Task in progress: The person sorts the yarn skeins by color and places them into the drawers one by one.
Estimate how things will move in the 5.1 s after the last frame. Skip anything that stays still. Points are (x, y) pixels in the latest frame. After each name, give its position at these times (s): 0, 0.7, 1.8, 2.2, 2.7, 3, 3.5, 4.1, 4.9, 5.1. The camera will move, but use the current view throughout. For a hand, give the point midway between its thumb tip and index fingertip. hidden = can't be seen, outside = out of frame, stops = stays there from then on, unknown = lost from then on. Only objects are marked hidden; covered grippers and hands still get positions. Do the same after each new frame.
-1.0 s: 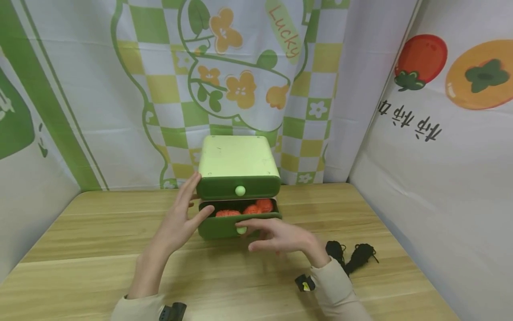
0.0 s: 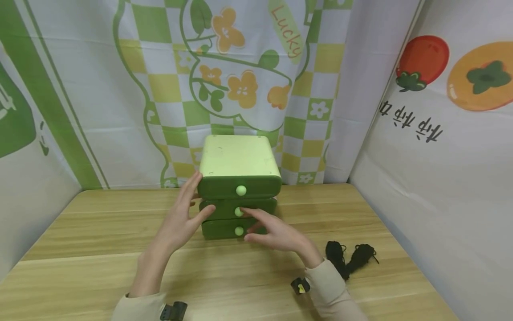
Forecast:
green drawer with round knob: (237, 229) (237, 229) (238, 228) (238, 229) (238, 235) (238, 242) (239, 250) stops
right hand: (237, 221) (236, 231) (230, 235) (230, 236) (231, 244) (231, 253) (236, 264) (235, 268) (248, 262) (257, 253)

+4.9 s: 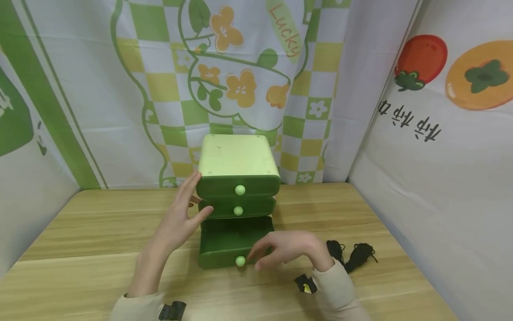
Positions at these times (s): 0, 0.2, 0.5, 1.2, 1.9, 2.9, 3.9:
thick black yarn skein: (335, 252) (335, 252) (335, 252) (335, 252) (335, 252) (335, 252) (337, 265)
right hand: (247, 261) (256, 253) (269, 241) (293, 223) (297, 213) (317, 236) (320, 252)

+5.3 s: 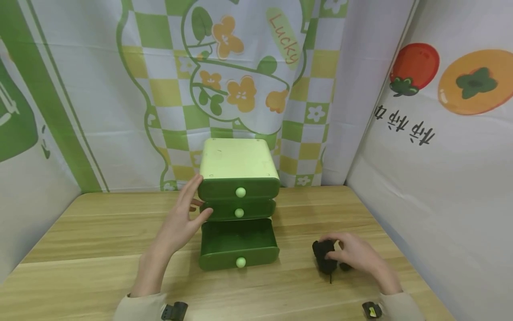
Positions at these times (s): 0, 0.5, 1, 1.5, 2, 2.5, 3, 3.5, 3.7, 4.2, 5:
thick black yarn skein: (325, 256) (311, 247) (291, 240) (272, 236) (252, 233) (235, 233) (227, 235) (213, 238) stops
right hand: (313, 246) (301, 237) (281, 231) (263, 228) (241, 225) (224, 225) (217, 227) (214, 233) (216, 233) (230, 232) (276, 232)

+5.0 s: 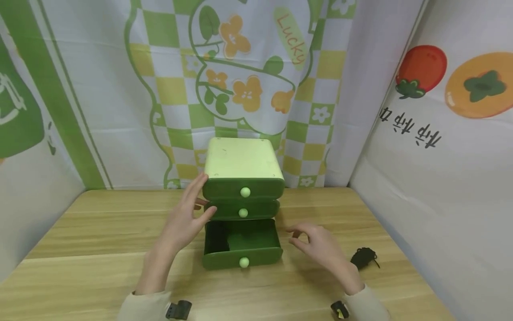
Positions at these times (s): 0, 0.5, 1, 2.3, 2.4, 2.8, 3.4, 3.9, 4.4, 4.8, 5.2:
slim black yarn skein: (362, 258) (362, 258) (362, 258) (361, 262) (361, 263) (361, 263) (360, 264) (350, 256) (332, 245) (314, 239) (300, 234)
right hand: (280, 233) (307, 232) (323, 236) (347, 252) (347, 254) (345, 254) (345, 255) (335, 247) (319, 239) (301, 235) (287, 230)

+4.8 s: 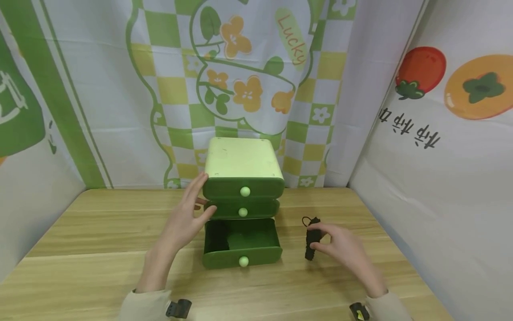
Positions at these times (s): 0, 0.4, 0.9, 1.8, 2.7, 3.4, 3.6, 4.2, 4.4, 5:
slim black yarn skein: (313, 238) (300, 233) (282, 228) (263, 229) (257, 234) (252, 233) stops
right hand: (300, 235) (287, 230) (271, 224) (249, 224) (250, 224) (243, 235) (239, 250) (239, 267) (237, 268) (236, 259)

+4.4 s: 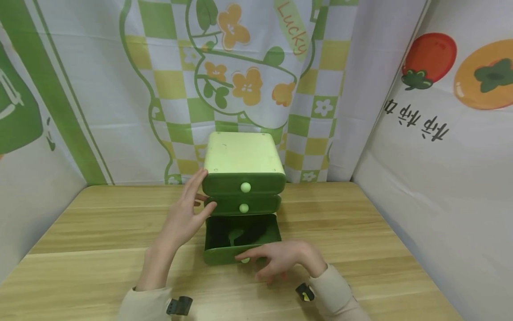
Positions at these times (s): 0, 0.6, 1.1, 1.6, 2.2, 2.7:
green drawer with round knob: (244, 249) (243, 244) (243, 233) (242, 227) stops
right hand: (238, 266) (237, 256) (234, 242) (238, 236) (243, 232) (243, 232)

